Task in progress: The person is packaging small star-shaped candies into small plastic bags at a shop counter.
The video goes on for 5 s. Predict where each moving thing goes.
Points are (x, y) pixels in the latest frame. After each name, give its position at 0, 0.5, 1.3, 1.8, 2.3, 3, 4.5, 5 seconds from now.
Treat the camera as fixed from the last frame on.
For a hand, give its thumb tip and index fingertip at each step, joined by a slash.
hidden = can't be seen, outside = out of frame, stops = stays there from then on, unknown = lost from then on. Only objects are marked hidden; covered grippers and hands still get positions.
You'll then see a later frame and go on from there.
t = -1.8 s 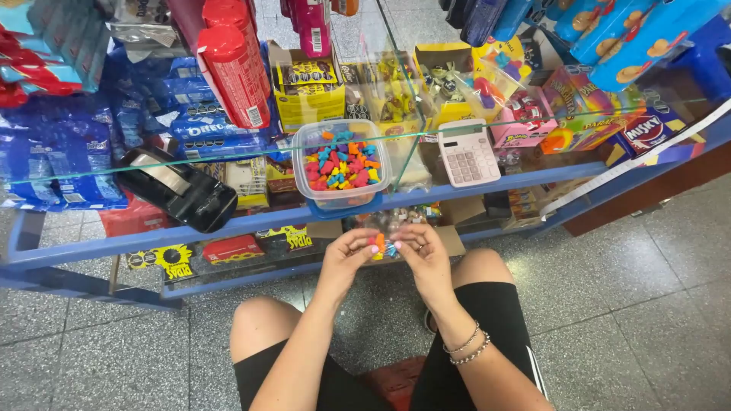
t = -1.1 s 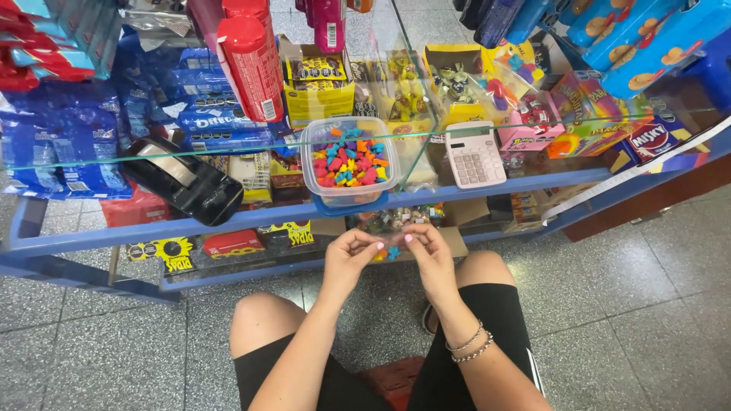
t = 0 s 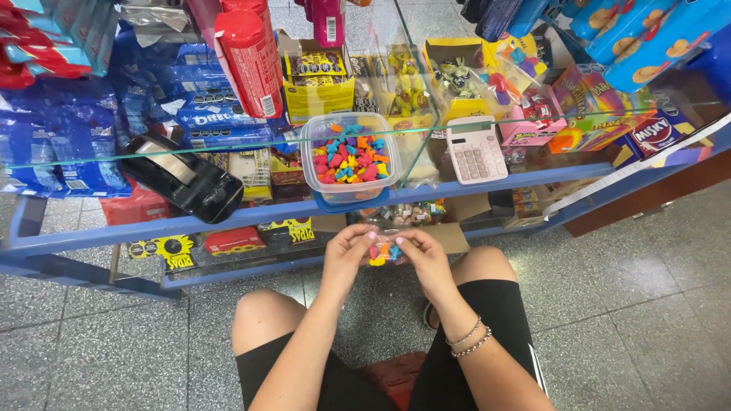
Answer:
small clear plastic candy bag: (385, 249) (390, 247) (381, 248) (268, 227) (233, 236) (229, 234) (349, 227) (368, 229)
left hand: (372, 234)/(374, 229) (380, 240)/(382, 231) (376, 247)/(374, 234) (260, 230)/(243, 214) (252, 223)/(192, 205) (248, 224)/(192, 205) (343, 231)/(338, 219) (361, 234)/(354, 220)
right hand: (396, 238)/(392, 235) (406, 235)/(402, 228) (389, 247)/(393, 221) (295, 230)/(283, 216) (207, 180)/(222, 185) (222, 197)/(233, 201) (380, 236)/(375, 235) (376, 234)/(385, 229)

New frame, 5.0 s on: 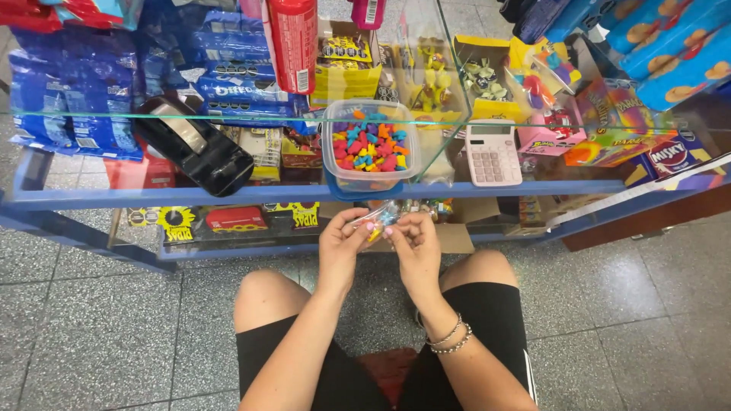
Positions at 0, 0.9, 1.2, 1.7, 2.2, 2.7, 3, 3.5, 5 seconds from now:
small clear plastic candy bag: (380, 221) (380, 221) (386, 225) (386, 234) (658, 98) hidden hidden hidden hidden
small clear plastic candy bag: hidden hidden hidden hidden hidden hidden hidden (444, 174) (417, 254)
left hand: (372, 226)/(366, 211) (375, 226)/(367, 211) (386, 233)/(374, 209) (390, 246)/(382, 214) (382, 242)/(376, 213) (377, 234)/(378, 217) (398, 237)/(403, 226) (437, 210)/(431, 180) (406, 255)/(406, 251)
right hand: (389, 227)/(399, 223) (387, 228)/(399, 229) (384, 235)/(400, 208) (402, 240)/(400, 221) (667, 103)/(681, 105) (539, 192)/(538, 173) (441, 194)/(440, 184) (438, 191)/(443, 190) (428, 254)/(427, 256)

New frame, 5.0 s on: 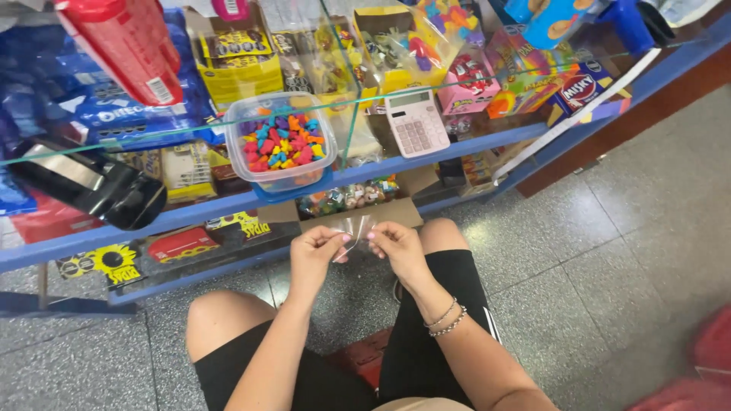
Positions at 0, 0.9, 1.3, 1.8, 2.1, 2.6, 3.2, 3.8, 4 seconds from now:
small clear plastic candy bag: (358, 235) (354, 228) (353, 227) (352, 240) (352, 236) (347, 237) (356, 261) (357, 290) (360, 297)
left hand: (346, 239)/(345, 235) (342, 235)/(341, 221) (334, 229)/(313, 208) (351, 237)/(352, 234) (341, 232)/(342, 233) (343, 233)/(343, 233) (359, 259)/(351, 269) (348, 266)/(346, 280) (343, 279)/(347, 299)
right hand: (369, 233)/(369, 235) (363, 232)/(363, 229) (357, 233)/(367, 232) (348, 248)/(359, 244) (362, 233)/(367, 227) (347, 243)/(349, 239) (358, 249)/(357, 257) (379, 258)/(373, 264) (369, 268)/(370, 280)

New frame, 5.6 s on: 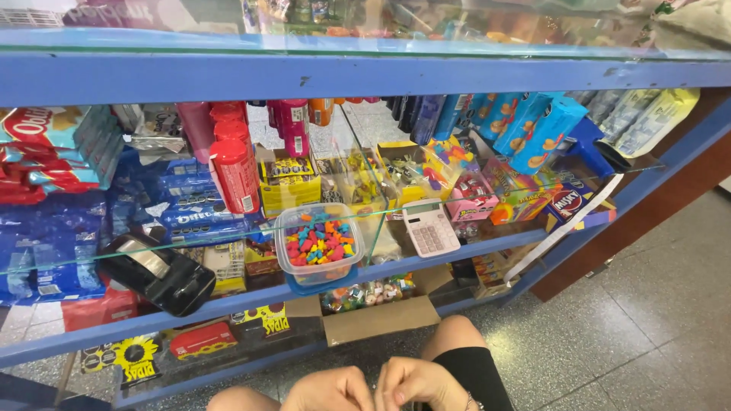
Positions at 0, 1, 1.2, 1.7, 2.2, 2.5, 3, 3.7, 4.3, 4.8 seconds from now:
small clear plastic candy bag: hidden (355, 366) (344, 359) (318, 318) stops
left hand: outside (372, 384)/(386, 337) (356, 357)/(359, 326) (337, 328)/(331, 298) (340, 325)/(334, 292) (339, 327)/(335, 306) (338, 339)/(339, 307) stops
right hand: (393, 397)/outside (353, 348)/(350, 354) (351, 294)/(338, 283) (330, 236)/(327, 231) (306, 301)/(302, 307) (317, 279)/(304, 282) (303, 254)/(299, 251) (302, 239)/(294, 238) (333, 250)/(325, 248) (317, 253)/(318, 248)

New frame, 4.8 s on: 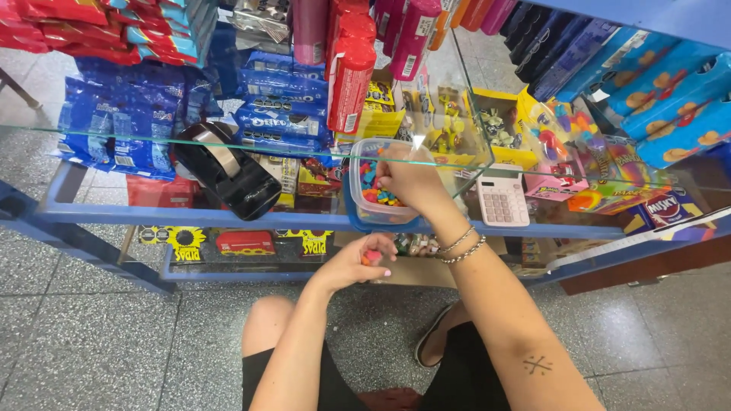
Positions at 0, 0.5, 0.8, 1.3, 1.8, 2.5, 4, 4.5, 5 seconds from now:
left hand: (389, 274)/(395, 251) (391, 275)/(394, 256) (391, 276)/(396, 251) (388, 282)/(405, 245) (388, 277)/(397, 241) (384, 276)/(399, 239) (382, 276)/(397, 241) (382, 275)/(395, 242) (381, 278)/(396, 235)
right hand: (383, 187)/(386, 182) (487, 334)/(489, 357) (417, 277)/(399, 283) (378, 175)/(380, 169) (385, 237)/(381, 232) (407, 186)/(398, 187) (401, 198)/(401, 198) (398, 205)/(395, 202) (382, 215)/(378, 212)

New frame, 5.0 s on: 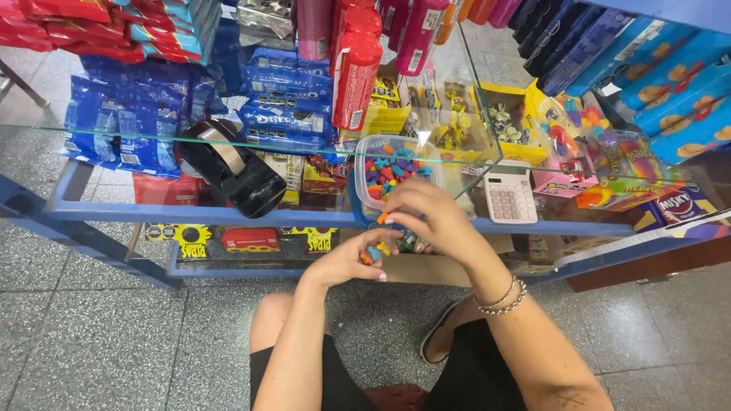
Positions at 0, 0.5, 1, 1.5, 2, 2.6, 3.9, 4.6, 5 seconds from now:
small clear plastic candy bag: (373, 253) (374, 254) (382, 251) (382, 246) (386, 248) (386, 246) (388, 255) (409, 265) (412, 263)
left hand: (387, 277)/(401, 234) (386, 280)/(402, 235) (387, 273)/(400, 237) (387, 264)/(400, 232) (390, 266)/(401, 234) (391, 266)/(403, 233) (392, 266)/(404, 244) (408, 275)/(410, 253) (407, 272)/(407, 251)
right hand: (388, 215)/(384, 212) (423, 191)/(411, 175) (399, 253)/(407, 249) (437, 236)/(431, 225) (430, 176)/(419, 166) (384, 158)/(384, 155) (408, 256)/(405, 241) (409, 277)/(420, 243) (416, 273)/(420, 250)

